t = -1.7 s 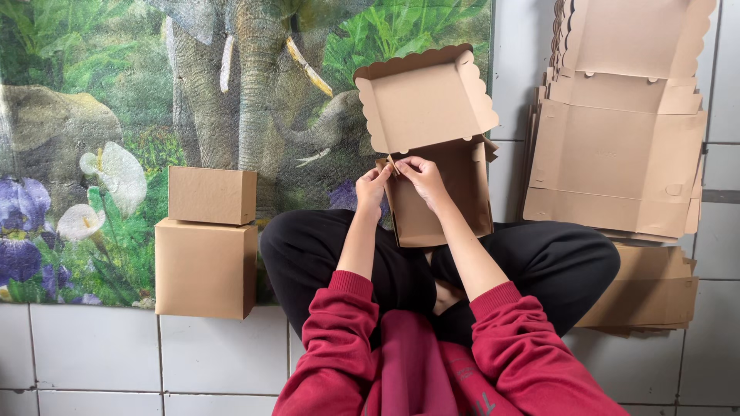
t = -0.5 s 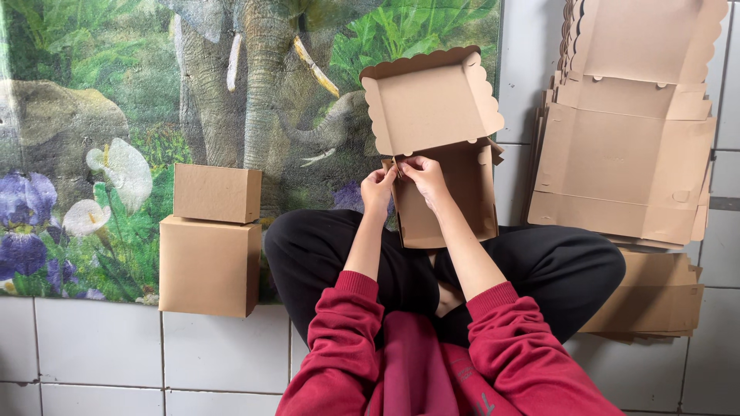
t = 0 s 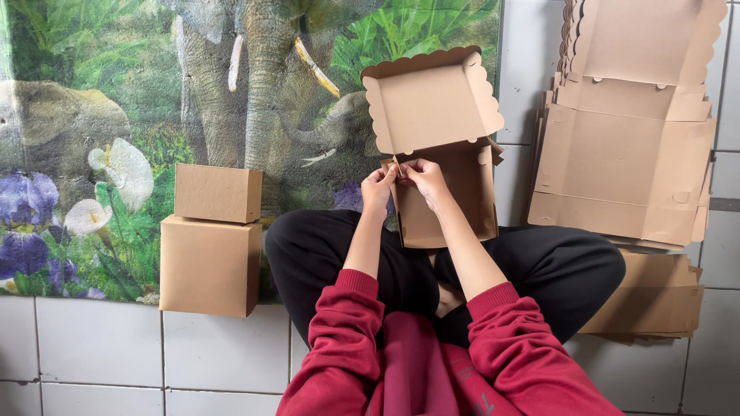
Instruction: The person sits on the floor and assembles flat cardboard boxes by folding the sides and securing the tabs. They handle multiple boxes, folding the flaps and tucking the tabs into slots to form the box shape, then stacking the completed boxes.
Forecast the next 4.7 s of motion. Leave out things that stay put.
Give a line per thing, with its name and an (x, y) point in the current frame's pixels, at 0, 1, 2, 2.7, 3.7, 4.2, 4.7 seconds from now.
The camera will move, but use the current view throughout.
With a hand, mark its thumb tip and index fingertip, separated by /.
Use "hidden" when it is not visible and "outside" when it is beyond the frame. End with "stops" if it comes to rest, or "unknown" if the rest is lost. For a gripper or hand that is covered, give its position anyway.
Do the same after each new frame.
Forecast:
left hand: (397, 166)/(395, 170) (396, 165)/(394, 165) (387, 174)/(390, 167) (382, 180)/(381, 177) (389, 191)/(389, 191) (395, 192)/(392, 198) (399, 193)/(395, 202)
right hand: (399, 164)/(400, 165) (397, 163)/(399, 169) (397, 169)/(400, 168) (501, 205)/(495, 220) (487, 205)/(491, 202) (488, 209)/(490, 202) (497, 207)/(502, 198)

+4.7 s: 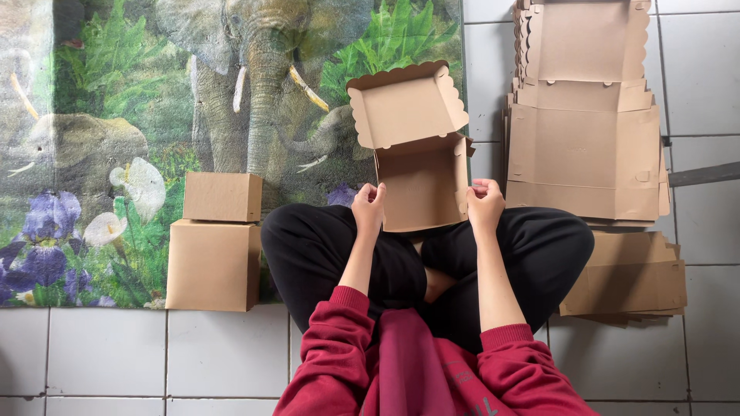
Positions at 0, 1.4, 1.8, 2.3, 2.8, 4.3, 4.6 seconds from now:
left hand: (382, 186)/(380, 195) (426, 188)/(424, 190) (456, 184)/(446, 175) (439, 187)/(443, 171) (442, 194)/(451, 177) (443, 153)/(440, 150) (444, 155)/(442, 151)
right hand: (471, 191)/(475, 183) (464, 169)/(470, 164) (457, 167)/(459, 164) (460, 162)/(460, 159) (464, 138)/(464, 139) (457, 163)/(454, 166) (456, 160)/(454, 163)

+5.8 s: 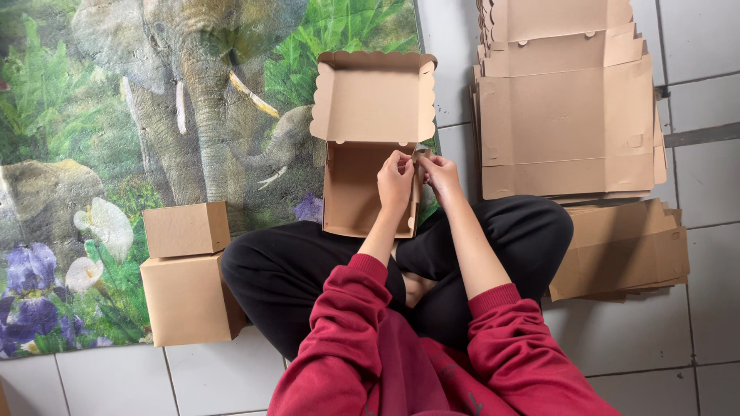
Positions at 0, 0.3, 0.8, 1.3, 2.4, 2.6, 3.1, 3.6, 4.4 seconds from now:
left hand: (410, 163)/(409, 162) (409, 164)/(409, 163) (407, 157)/(400, 157) (413, 157)/(413, 157) (393, 163)/(391, 160) (349, 178)/(345, 171) (341, 207)/(321, 196) (340, 217)/(327, 197) (335, 221)/(331, 201)
right hand: (419, 160)/(419, 161) (417, 159)/(420, 159) (415, 156)/(418, 158) (415, 152)/(426, 160) (421, 159)/(429, 173) (417, 161)/(426, 177) (406, 168)/(423, 181) (444, 196)/(432, 181) (438, 196)/(438, 180)

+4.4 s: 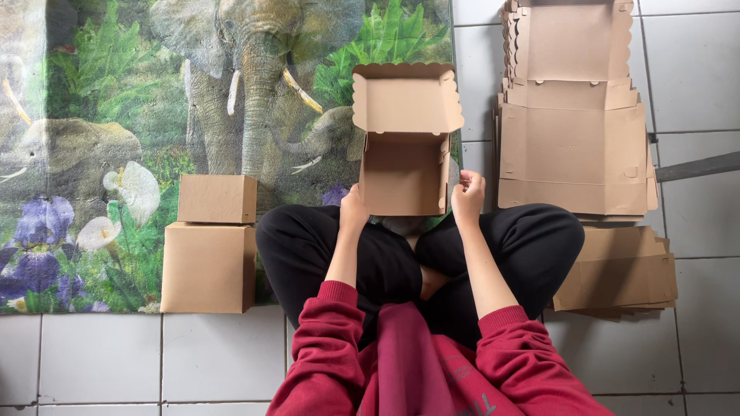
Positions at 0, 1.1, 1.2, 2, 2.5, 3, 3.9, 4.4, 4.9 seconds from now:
scalloped-lid cardboard box: (406, 139) (398, 136) (397, 136) (402, 140) (406, 138) (409, 137) (417, 141) (409, 175) (409, 177)
left hand: (363, 203)/(361, 186) (362, 202)/(361, 197) (363, 205)/(363, 198) (363, 205)/(363, 199) (366, 203)/(365, 201) (367, 204)/(366, 197) (367, 204)/(369, 195) (342, 185)/(336, 177) (334, 186)/(330, 176)
right hand: (462, 188)/(463, 174) (441, 198)/(447, 174) (443, 199)/(447, 175) (437, 202)/(440, 186) (457, 148)/(463, 142) (451, 124)/(462, 118) (456, 142)/(465, 128) (486, 164)/(474, 143) (467, 232)/(453, 237)

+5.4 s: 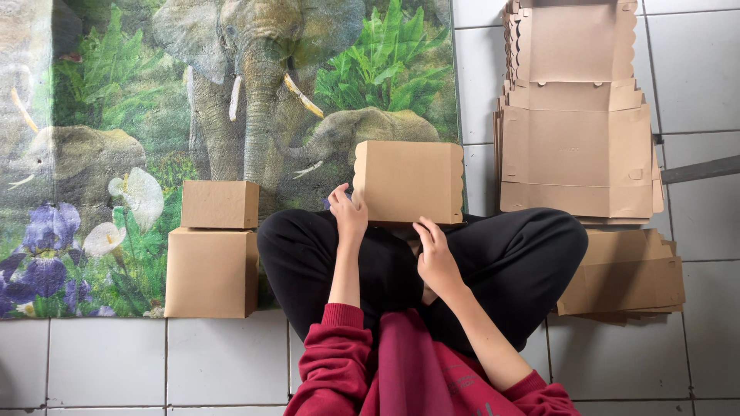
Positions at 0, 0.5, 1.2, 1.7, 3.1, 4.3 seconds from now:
scalloped-lid cardboard box: (408, 183) (410, 180) (410, 168) (410, 166) (403, 147) (411, 150)
left hand: (362, 205)/(348, 187) (360, 209)/(352, 188) (361, 211)/(360, 186) (364, 211)/(363, 186) (371, 198)/(350, 188) (390, 209)/(393, 202)
right hand: (430, 254)/(415, 225) (429, 263)/(417, 225) (434, 242)/(420, 209) (434, 237)/(421, 207) (429, 221)/(425, 180) (416, 218)/(412, 214)

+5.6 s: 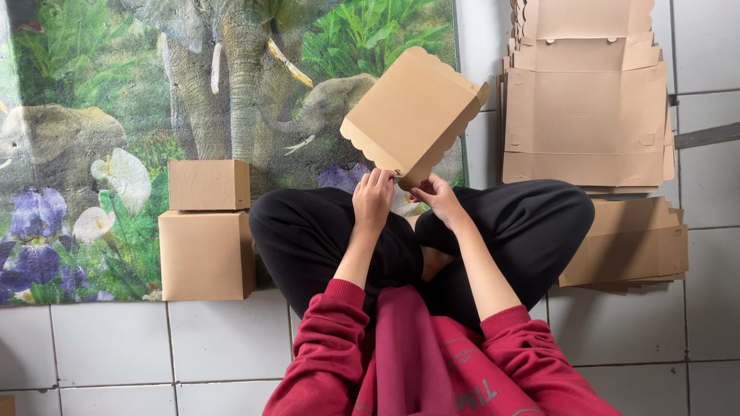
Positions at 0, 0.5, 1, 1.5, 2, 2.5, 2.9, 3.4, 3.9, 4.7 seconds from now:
left hand: (389, 180)/(392, 176) (391, 182)/(395, 179) (401, 186)/(401, 187) (400, 187)/(398, 187) (400, 188)/(399, 191) (403, 181)/(403, 178) (407, 173)/(404, 174) (403, 178)/(402, 181) (403, 182)/(401, 182) (404, 186)/(400, 186)
right hand: (406, 190)/(412, 184) (411, 185)/(418, 185) (410, 190)/(413, 189) (408, 193)/(412, 192) (409, 194)/(414, 190) (414, 184)/(417, 181) (420, 169)/(422, 165) (419, 175)/(420, 174) (419, 180)/(418, 177) (411, 183)/(412, 177)

